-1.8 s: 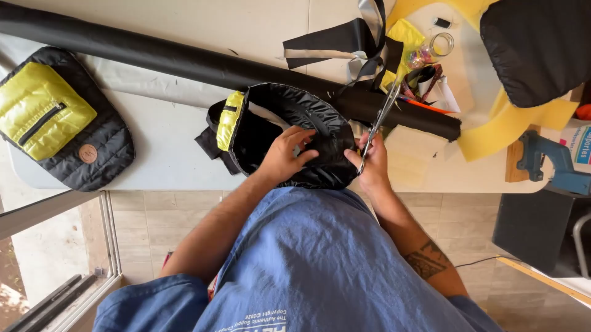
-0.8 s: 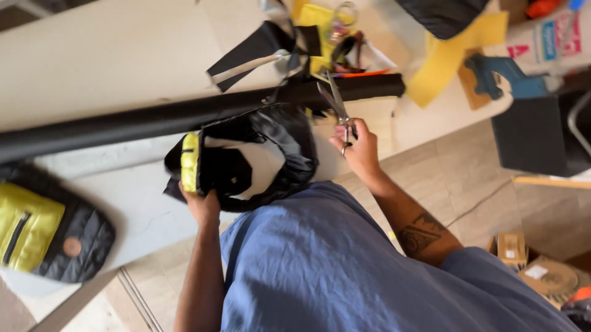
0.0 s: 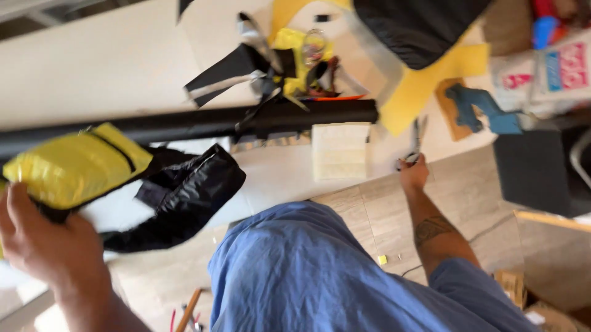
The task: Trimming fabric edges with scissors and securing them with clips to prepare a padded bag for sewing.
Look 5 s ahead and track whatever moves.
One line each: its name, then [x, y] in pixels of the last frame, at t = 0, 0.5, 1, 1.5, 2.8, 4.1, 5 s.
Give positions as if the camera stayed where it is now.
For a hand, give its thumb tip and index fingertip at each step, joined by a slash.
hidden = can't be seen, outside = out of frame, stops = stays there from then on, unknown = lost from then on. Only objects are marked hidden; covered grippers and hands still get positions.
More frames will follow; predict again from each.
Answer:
metal scissors with black handles: [415, 148] [404, 146] [370, 167] stops
black padded bag gusset loop with yellow side pocket: [125, 189] outside outside [89, 242] [103, 224] [115, 268] [48, 274]
left hand: [61, 215]/[17, 180] outside outside outside [59, 282]/[10, 260] outside/[31, 301] outside/[17, 273]
right hand: [401, 160]/[415, 154] [400, 153]/[415, 152] [330, 160]/[326, 159] [201, 184]/[207, 164] [176, 183]/[160, 170] [168, 175]/[179, 175] [70, 212]/[48, 208]

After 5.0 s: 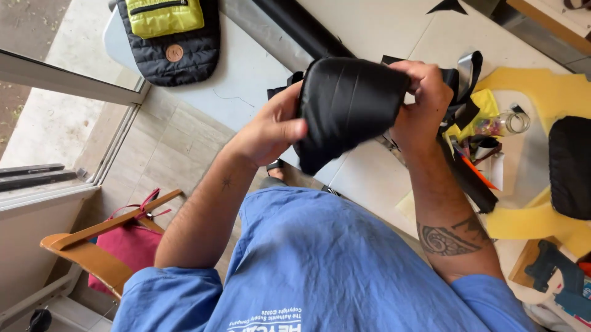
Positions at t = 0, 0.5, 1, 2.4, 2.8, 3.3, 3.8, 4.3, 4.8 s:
black padded bag gusset loop with yellow side pocket: [351, 109] [387, 61] [360, 79] [327, 78] [339, 82] [383, 80] [372, 96] [400, 112] [464, 200]
black quilted bag panel with yellow zip pocket and round patch: [170, 28] [170, 28] [170, 28] [170, 28] [170, 28] [170, 28] [167, 8] outside [259, 65]
left hand: [303, 129]/[335, 86] [298, 111]/[300, 96] [261, 73]/[268, 72] [249, 95]/[255, 99] [246, 90]/[254, 95] [334, 177]/[323, 169] [176, 58]/[176, 86] [73, 9]/[56, 4] [251, 40]/[257, 46]
right hand: [390, 83]/[395, 67] [428, 52]/[451, 63] [444, 52]/[461, 59] [366, 69]/[367, 73] [386, 68]/[392, 66] [428, 65]/[420, 58] [412, 90]/[407, 79] [457, 131]/[443, 130] [502, 231]/[487, 222]

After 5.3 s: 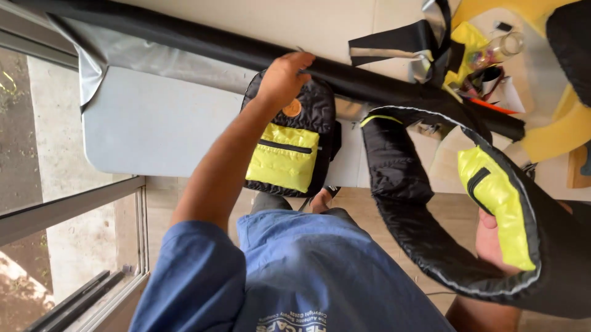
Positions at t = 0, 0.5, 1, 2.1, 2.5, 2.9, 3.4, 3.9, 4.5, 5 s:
black padded bag gusset loop with yellow side pocket: [466, 212] [409, 207] [453, 174] [371, 198] [356, 207] [356, 224] [391, 202] [366, 205] [350, 220] [334, 203]
black quilted bag panel with yellow zip pocket and round patch: [288, 134] [268, 127] [276, 136] stops
left hand: [307, 77]/[312, 58] [252, 143]/[247, 127] [343, 114]/[344, 71] [338, 221]/[347, 176] [295, 238]/[301, 201] [353, 252]/[376, 185] [374, 268]/[352, 290] [348, 270]/[339, 283] [336, 219]/[332, 219] [319, 145]/[317, 158]
right hand: [530, 220]/[510, 220] [484, 199]/[466, 189] [511, 195]/[478, 205] [439, 244]/[384, 189] [389, 234]/[386, 219] [380, 243]/[378, 224] [428, 269]/[437, 272] [420, 271]/[425, 277] [390, 229]/[388, 231] [441, 249]/[432, 181]

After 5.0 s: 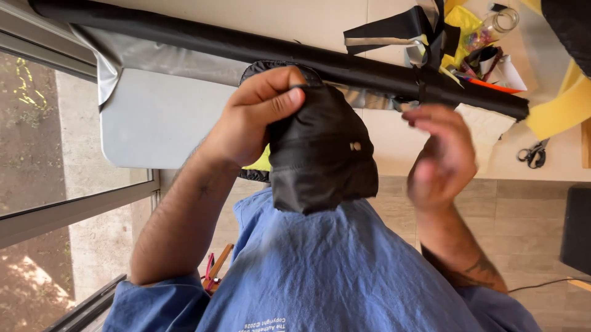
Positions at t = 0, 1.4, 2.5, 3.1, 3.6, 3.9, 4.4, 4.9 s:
black padded bag gusset loop with yellow side pocket: [321, 148] [279, 146] [276, 111] [276, 117] [277, 116] stops
black quilted bag panel with yellow zip pocket and round patch: [263, 78] [263, 78] [279, 69] [281, 80] [286, 81] [289, 72] [283, 65] [282, 68]
left hand: [303, 90]/[303, 105] [259, 95]/[254, 90] [271, 91]/[265, 88] [276, 100]/[271, 94] [278, 94]/[272, 87] [286, 81]/[284, 84] stops
right hand: [423, 178]/[416, 125] [287, 101]/[291, 99] [295, 90]/[301, 90] [294, 100]/[303, 105] [295, 107]/[300, 111] [295, 100]/[301, 105] [297, 96]/[304, 101] [297, 98]/[302, 106]

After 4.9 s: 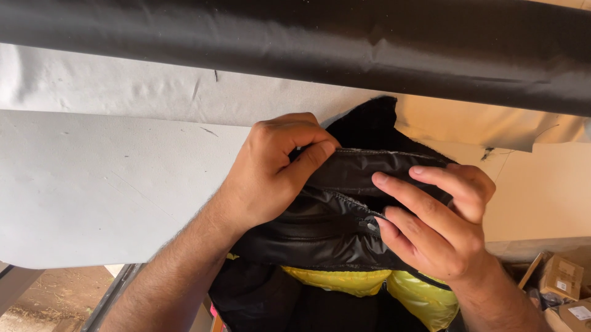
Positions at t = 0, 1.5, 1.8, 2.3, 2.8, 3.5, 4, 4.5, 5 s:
black padded bag gusset loop with yellow side pocket: [332, 263] outside outside [322, 311] [322, 296] [309, 285] [313, 284] [350, 283] [342, 264]
black quilted bag panel with yellow zip pocket and round patch: [351, 177] [299, 188] stops
left hand: [333, 143]/[336, 156] outside/[271, 326] outside/[267, 317] [281, 295]/[269, 282] [268, 255]/[259, 238] [251, 244]/[245, 239] [247, 240]/[238, 239] [252, 229]/[242, 224] [251, 205]/[247, 197]
right hand: [384, 214]/[393, 220] outside/[409, 317] [387, 319]/[401, 305] [372, 271]/[393, 265] [386, 259]/[384, 240] [361, 223]/[368, 219] [375, 236]/[382, 213] [456, 230]/[469, 219] [426, 195]/[446, 184]

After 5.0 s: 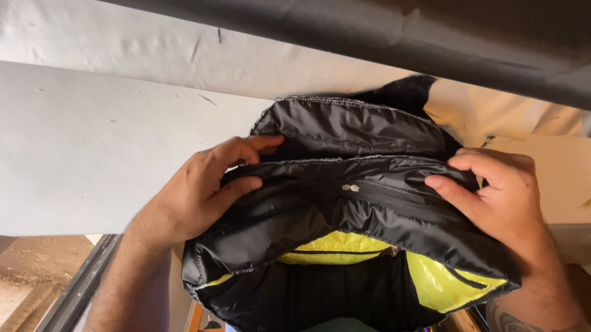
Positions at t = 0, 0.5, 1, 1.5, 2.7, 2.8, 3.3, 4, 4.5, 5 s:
black padded bag gusset loop with yellow side pocket: [346, 242] [345, 240] [352, 233] [346, 223] [353, 274] [352, 272] [342, 245] [342, 222] [345, 217] [347, 222]
black quilted bag panel with yellow zip pocket and round patch: [349, 136] [349, 136] [349, 136] [349, 136] [349, 136] [349, 136] [349, 136] [354, 120] [360, 117] [365, 117]
left hand: [259, 179]/[254, 171] [263, 165]/[269, 145] [310, 155]/[305, 132] [325, 134]/[322, 118] [305, 228]/[308, 233] [300, 223]/[300, 234] [303, 165]/[293, 169] [321, 130]/[309, 124] [332, 122]/[331, 115] [336, 120]/[332, 116]
right hand: [430, 177]/[450, 168] [433, 180]/[432, 160] [395, 142]/[406, 137] [395, 130]/[406, 135] [381, 226]/[397, 227] [384, 222]/[403, 226] [382, 169]/[398, 169] [389, 129]/[398, 134] [387, 124]/[400, 131] [388, 128]/[398, 128]

